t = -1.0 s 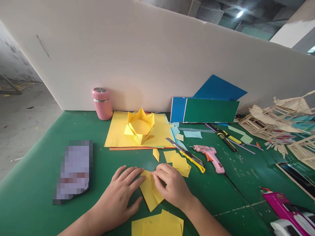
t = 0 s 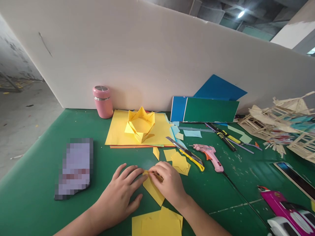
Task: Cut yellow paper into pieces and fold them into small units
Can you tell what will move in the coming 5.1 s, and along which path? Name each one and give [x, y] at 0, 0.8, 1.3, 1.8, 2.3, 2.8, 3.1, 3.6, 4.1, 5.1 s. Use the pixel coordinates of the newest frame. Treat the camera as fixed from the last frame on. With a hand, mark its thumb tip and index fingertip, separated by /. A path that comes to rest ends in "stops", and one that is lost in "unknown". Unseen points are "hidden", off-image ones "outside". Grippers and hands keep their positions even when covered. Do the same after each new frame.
right hand: [152, 170]/[149, 175] [152, 174]/[148, 179] [151, 178]/[148, 182] [151, 177]/[148, 182] [150, 178]/[149, 183] [150, 177]/[149, 183] [150, 179]/[151, 185] [151, 183]/[156, 183] [155, 176]/[154, 181] [154, 174]/[151, 178]

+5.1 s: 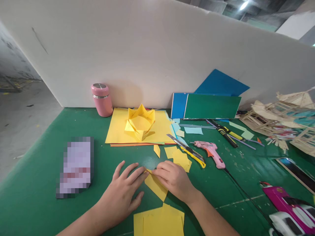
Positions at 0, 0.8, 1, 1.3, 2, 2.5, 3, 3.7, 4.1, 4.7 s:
small folded yellow paper: [157, 185] [157, 185] [157, 185] [157, 185] [157, 185] [156, 185] [155, 185] [159, 184] [150, 193] [149, 178]
left hand: [142, 186]/[151, 174] [142, 187]/[151, 174] [141, 186]/[150, 173] [141, 186]/[153, 173] [142, 186]/[153, 173] [141, 186]/[154, 174] [141, 185]/[152, 174] [142, 187]/[152, 176] [136, 186]/[145, 179] [139, 188]/[142, 191]
right hand: [155, 171]/[152, 175] [156, 174]/[151, 176] [156, 173]/[152, 176] [158, 174]/[154, 177] [157, 175]/[154, 180] [158, 175]/[154, 179] [155, 172]/[146, 171] [170, 169]/[165, 179] [143, 197]/[146, 184] [155, 179]/[149, 184]

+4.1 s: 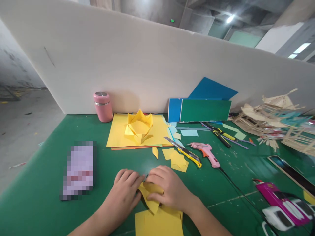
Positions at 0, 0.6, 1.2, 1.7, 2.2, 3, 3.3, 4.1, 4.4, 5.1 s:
small folded yellow paper: [150, 193] [149, 179] [149, 177] [148, 177] [147, 178] [149, 176] [152, 177] [154, 175] [153, 173] [152, 176]
left hand: [137, 187]/[146, 180] [140, 188]/[143, 191] [144, 184]/[143, 190] [140, 184]/[141, 189] [137, 184]/[142, 188] [136, 194]/[149, 194] [135, 190]/[147, 190] [139, 193]/[152, 189] [140, 193]/[155, 189] [142, 196]/[160, 190]
right hand: [144, 196]/[146, 184] [155, 180]/[149, 184] [148, 184]/[152, 190] [151, 184]/[152, 186] [150, 184]/[152, 187] [151, 183]/[151, 186] [162, 181]/[164, 185] [164, 170]/[159, 170] [164, 171]/[159, 167] [157, 172]/[154, 164]

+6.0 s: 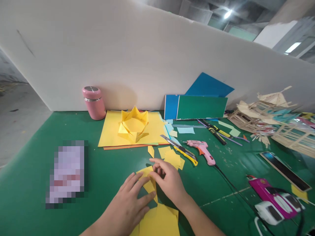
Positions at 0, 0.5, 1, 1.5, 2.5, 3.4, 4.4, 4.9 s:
left hand: [143, 202]/[156, 194] [145, 201]/[157, 193] [143, 200]/[157, 193] [142, 201]/[157, 194] [150, 202]/[155, 192] [153, 204]/[155, 192] stops
right hand: [153, 171]/[149, 161] [153, 170]/[148, 166] [152, 173]/[150, 176] [154, 170]/[152, 172] [152, 170]/[148, 177] [151, 171]/[149, 179] [156, 172]/[150, 178] [155, 177]/[148, 180]

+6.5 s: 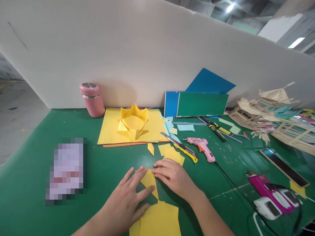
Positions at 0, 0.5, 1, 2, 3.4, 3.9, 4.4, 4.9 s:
small folded yellow paper: [150, 181] [150, 180] [148, 180] [144, 173] [145, 170] stops
left hand: [145, 200]/[154, 188] [145, 201]/[154, 187] [147, 201]/[155, 188] [135, 183]/[144, 178] [129, 188]/[144, 185] [129, 189]/[144, 185] [127, 189]/[145, 186] [127, 190]/[143, 188]
right hand: [155, 172]/[150, 175] [154, 172]/[150, 174] [158, 172]/[147, 173] [150, 174]/[144, 174] [148, 176]/[149, 181] [150, 176]/[150, 179] [148, 182]/[144, 184] [148, 184]/[145, 186]

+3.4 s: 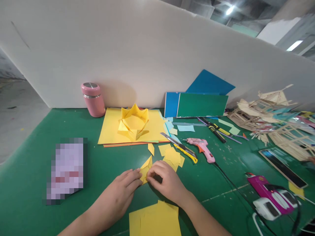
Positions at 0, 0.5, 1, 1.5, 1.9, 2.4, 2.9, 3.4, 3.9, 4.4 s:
left hand: [130, 188]/[144, 185] [130, 189]/[145, 185] [128, 189]/[145, 186] [127, 190]/[143, 188] [128, 189]/[147, 182] [135, 187]/[147, 185] [137, 186]/[146, 186] [142, 178]/[142, 188] [139, 179]/[142, 183] [137, 178]/[138, 186]
right hand: [149, 176]/[149, 181] [150, 177]/[151, 179] [148, 182]/[144, 184] [149, 184]/[145, 186] [149, 183]/[146, 186] [154, 181]/[150, 187] [152, 179]/[149, 182] [148, 179]/[149, 185] [148, 177]/[149, 183] [148, 178]/[149, 182]

